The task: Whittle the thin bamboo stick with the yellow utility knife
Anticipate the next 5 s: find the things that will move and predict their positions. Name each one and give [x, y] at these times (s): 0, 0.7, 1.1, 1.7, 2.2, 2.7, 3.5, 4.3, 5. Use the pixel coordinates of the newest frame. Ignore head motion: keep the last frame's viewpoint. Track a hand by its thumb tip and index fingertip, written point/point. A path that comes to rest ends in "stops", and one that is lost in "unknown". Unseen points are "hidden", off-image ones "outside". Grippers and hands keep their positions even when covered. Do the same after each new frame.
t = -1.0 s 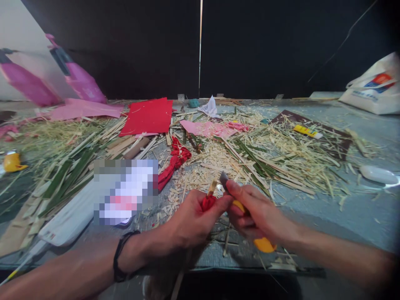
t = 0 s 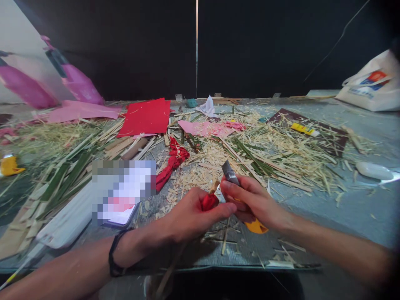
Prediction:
yellow utility knife: [242, 200] [246, 195] [246, 195] [246, 197] [244, 205] [250, 225] [249, 196] [243, 197] [242, 202]
small red cloth: [209, 203] [206, 216] [206, 217] [205, 220] [206, 202] [205, 208] [205, 198] [207, 202] [208, 204]
left hand: [240, 206]/[210, 228] [243, 238]/[204, 238] [239, 243]/[202, 240] [238, 233]/[203, 244] [236, 208]/[204, 229] [241, 219]/[202, 226] [231, 196]/[200, 211] [229, 203]/[204, 218] [231, 206]/[206, 220]
right hand: [222, 182]/[229, 197] [226, 189]/[225, 193] [226, 191]/[224, 195] [224, 192]/[223, 195] [225, 181]/[234, 212] [219, 204]/[251, 236] [228, 163]/[237, 187] [220, 173]/[224, 185] [219, 178]/[215, 168]

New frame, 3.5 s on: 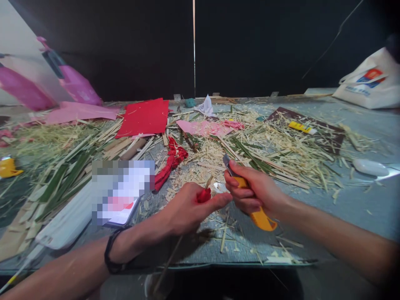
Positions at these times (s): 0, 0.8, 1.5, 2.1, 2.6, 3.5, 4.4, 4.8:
yellow utility knife: [248, 193] [242, 195] [241, 199] [241, 198] [235, 199] [238, 204] [235, 212] [241, 215]
thin bamboo stick: [182, 237] [188, 234] [187, 237] [187, 238] [188, 233] [190, 234] [188, 238] [186, 239]
left hand: [229, 193]/[199, 209] [228, 201]/[203, 216] [229, 203]/[205, 217] [227, 204]/[205, 217] [225, 192]/[201, 208] [231, 197]/[207, 213] [233, 207]/[213, 225] [228, 214]/[208, 219]
right hand: [226, 161]/[236, 185] [218, 171]/[222, 183] [217, 176]/[213, 167] [216, 180]/[211, 166] [212, 187]/[212, 171] [222, 183]/[227, 203] [218, 189]/[232, 218] [216, 200]/[238, 218]

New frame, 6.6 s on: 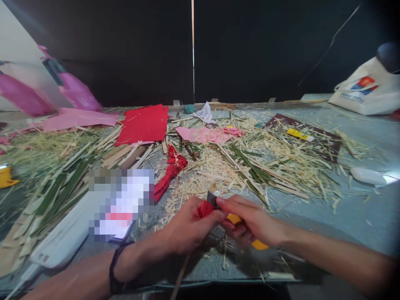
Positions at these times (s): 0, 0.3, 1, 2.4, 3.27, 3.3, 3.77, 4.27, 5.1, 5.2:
yellow utility knife: [235, 218] [232, 222] [237, 219] [234, 219] [243, 226] [243, 226] [240, 224] [240, 222] [236, 224] [235, 224]
thin bamboo stick: [191, 247] [196, 249] [188, 242] [181, 247] [183, 247] [183, 248] [184, 245] [184, 246] [191, 246] [193, 245]
left hand: [230, 211]/[207, 231] [231, 212]/[219, 234] [227, 212]/[204, 228] [219, 214]/[201, 227] [232, 226]/[199, 229] [232, 229]/[199, 229] [229, 218]/[202, 228] [229, 215]/[200, 227] [229, 214]/[216, 239] [230, 212]/[207, 236]
right hand: [215, 196]/[231, 225] [212, 200]/[226, 228] [219, 199]/[232, 226] [214, 203]/[225, 225] [219, 208]/[241, 237] [221, 210]/[243, 239] [219, 203]/[237, 238] [219, 200]/[239, 236] [219, 197]/[232, 232] [219, 194]/[231, 231]

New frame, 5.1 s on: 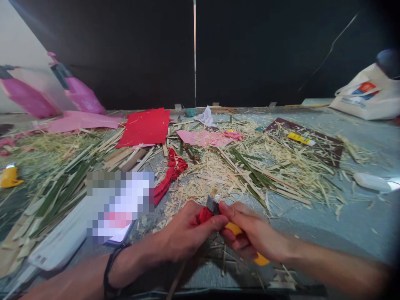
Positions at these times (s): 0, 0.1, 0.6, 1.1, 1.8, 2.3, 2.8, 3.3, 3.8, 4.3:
yellow utility knife: [235, 229] [234, 229] [237, 231] [238, 229] [244, 220] [243, 207] [242, 209] [241, 206] [243, 206] [241, 228]
thin bamboo stick: [189, 251] [191, 250] [186, 256] [173, 254] [180, 251] [182, 254] [185, 257] [187, 252] [187, 247] [186, 253]
small red cloth: [204, 216] [204, 216] [205, 216] [200, 214] [196, 222] [203, 225] [199, 236] [201, 227] [199, 216] [204, 219]
left hand: [229, 218]/[215, 244] [229, 217]/[206, 241] [236, 230]/[206, 239] [232, 227]/[204, 241] [225, 220]/[199, 239] [233, 243]/[199, 251] [238, 243]/[203, 253] [230, 221]/[206, 246] [226, 207]/[203, 236] [241, 235]/[207, 249]
right hand: [218, 201]/[231, 238] [219, 198]/[230, 236] [213, 207]/[232, 233] [216, 207]/[239, 232] [224, 213]/[244, 227] [220, 195]/[219, 200] [223, 200]/[219, 205] [217, 193]/[215, 193] [230, 174]/[229, 200] [219, 205]/[245, 243]

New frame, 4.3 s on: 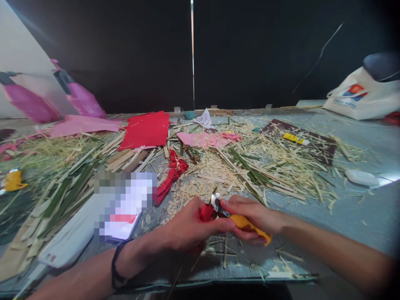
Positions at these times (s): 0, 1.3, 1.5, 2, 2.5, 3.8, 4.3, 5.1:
yellow utility knife: [241, 222] [243, 225] [242, 227] [244, 204] [240, 220] [239, 217] [239, 221] [241, 221]
left hand: [241, 227]/[210, 242] [236, 224]/[209, 238] [239, 227]/[204, 238] [234, 215]/[205, 233] [238, 226]/[213, 241] [233, 223]/[209, 236] unknown
right hand: [220, 201]/[244, 235] [219, 206]/[242, 231] [219, 208]/[241, 235] [228, 173]/[236, 197] [220, 197]/[240, 229] [223, 192]/[232, 224] [222, 199]/[238, 237] [221, 198]/[238, 228]

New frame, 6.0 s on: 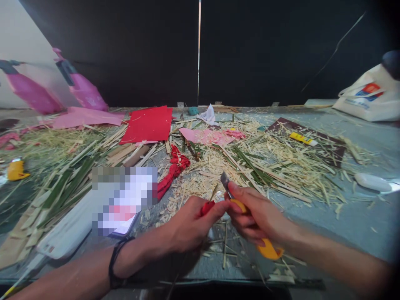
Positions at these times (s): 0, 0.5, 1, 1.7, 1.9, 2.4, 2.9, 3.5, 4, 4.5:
yellow utility knife: [248, 217] [246, 205] [248, 208] [244, 206] [245, 206] [247, 207] [246, 224] [248, 232] [247, 235] [242, 228]
thin bamboo stick: [191, 242] [199, 239] [191, 246] [189, 247] [190, 247] [192, 244] [189, 248] [190, 254] stops
small red cloth: [207, 208] [210, 216] [210, 216] [210, 217] [210, 217] [209, 214] [208, 216] [208, 222] [208, 225] [208, 218]
left hand: [231, 202]/[206, 226] [233, 222]/[212, 232] [233, 224]/[210, 234] [232, 227]/[209, 233] [231, 228]/[208, 233] [234, 221]/[208, 240] [235, 222]/[207, 245] [236, 230]/[201, 243] [241, 235]/[205, 244] [232, 215]/[207, 237]
right hand: [227, 181]/[237, 212] [223, 190]/[222, 193] [223, 188]/[227, 200] [224, 192]/[218, 194] [224, 192]/[221, 196] [232, 179]/[228, 197] [225, 196]/[242, 235] [222, 205]/[249, 248] [223, 209]/[246, 250] [223, 198]/[238, 236]

